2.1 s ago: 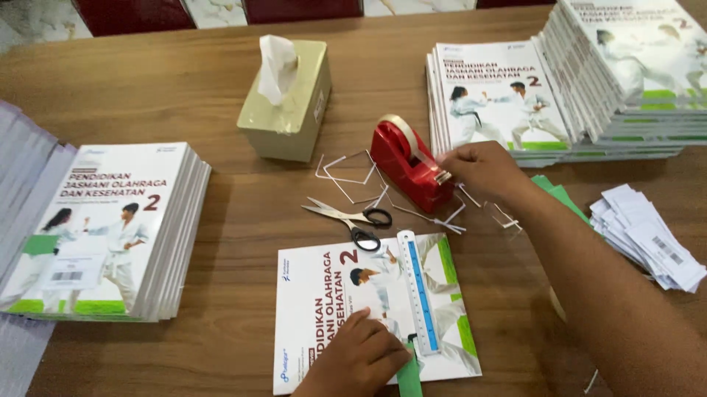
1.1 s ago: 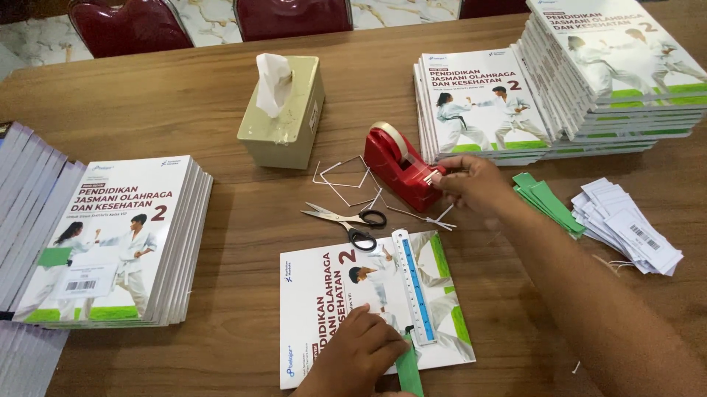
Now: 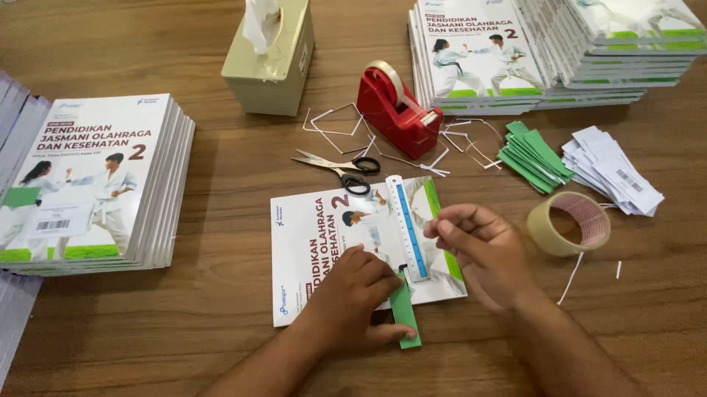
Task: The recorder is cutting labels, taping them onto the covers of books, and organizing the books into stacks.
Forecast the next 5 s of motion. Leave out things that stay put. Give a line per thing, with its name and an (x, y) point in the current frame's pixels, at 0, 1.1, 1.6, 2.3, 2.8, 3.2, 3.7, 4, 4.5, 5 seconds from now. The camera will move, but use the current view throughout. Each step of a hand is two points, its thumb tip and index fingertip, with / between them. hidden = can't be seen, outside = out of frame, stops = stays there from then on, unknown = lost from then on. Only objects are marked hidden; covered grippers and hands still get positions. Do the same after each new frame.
blue and white ruler: (408, 228) (408, 228) (408, 228) (408, 228) (401, 233) (400, 229) (455, 209) stops
wide roll of clear packing tape: (568, 225) (568, 225) (568, 225) (568, 225) (568, 225) (568, 225) (568, 225) (577, 225) (469, 250) (494, 280)
small piece of clear tape: (421, 222) (408, 288) (407, 287) (402, 287) (403, 286) hidden hidden hidden hidden hidden
left hand: (414, 332)/(402, 286) (402, 313)/(395, 288) (400, 315)/(393, 289) (401, 313)/(393, 289) (404, 315)/(395, 286) (404, 316)/(396, 286) (408, 319)/(405, 260) (410, 307)/(395, 250) (424, 290)/(393, 196) (455, 330)/(437, 185)
right hand: (449, 230)/(444, 218) (423, 299)/(415, 291) (417, 299)/(412, 272) (411, 302)/(404, 279) (421, 289)/(420, 264) (418, 279)/(419, 270) (484, 236)/(494, 207) (525, 245)/(527, 228) (457, 285)/(446, 255) (452, 298)/(442, 259)

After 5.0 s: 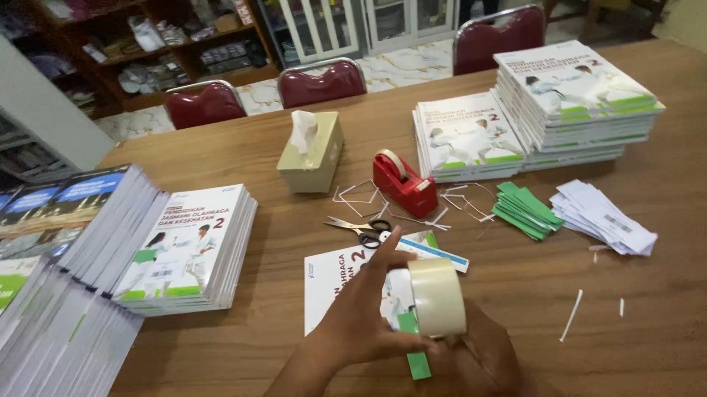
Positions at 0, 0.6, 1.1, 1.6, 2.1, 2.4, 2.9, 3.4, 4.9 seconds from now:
wide roll of clear packing tape: (437, 298) (426, 297) (433, 291) (437, 292) (439, 298) (444, 292) (446, 295) (449, 292) (459, 298)
left hand: (426, 350)/(400, 234) (413, 330)/(399, 246) (432, 339)/(422, 270) (435, 338)/(432, 273) (433, 346)/(416, 260) (434, 332)/(430, 269) (432, 328)/(428, 268) (419, 299)/(418, 289) (418, 313)/(417, 306)
right hand: (444, 337)/(431, 301) (449, 341)/(428, 308) (455, 330)/(439, 309) (457, 330)/(435, 302) (455, 343)/(434, 311) (466, 326)/(441, 304) (437, 337)/(432, 315) (434, 329)/(432, 297) (440, 335)/(430, 312)

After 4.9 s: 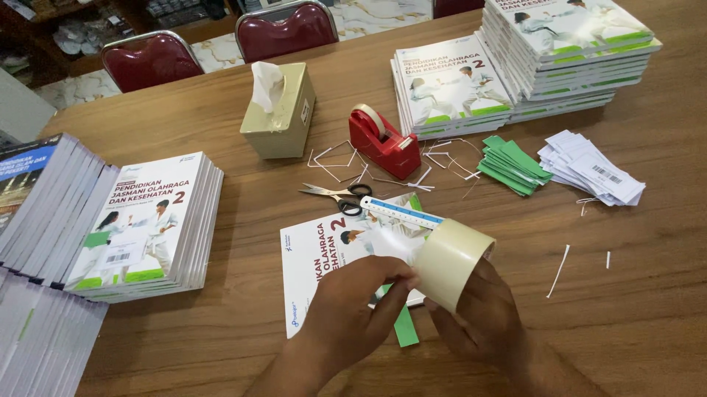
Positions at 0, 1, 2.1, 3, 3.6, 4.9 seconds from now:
wide roll of clear packing tape: (453, 264) (453, 261) (434, 271) (429, 275) (427, 282) (432, 298)
left hand: (411, 284)/(409, 276) (422, 280)/(422, 260) (409, 269)/(407, 268) (395, 255)/(398, 254) (395, 276)/(389, 240) (396, 266)/(398, 268)
right hand: (433, 302)/(423, 281) (433, 301)/(435, 261) (439, 312)/(428, 293) (429, 312)/(437, 289) (423, 332)/(422, 304) (438, 315)/(444, 307)

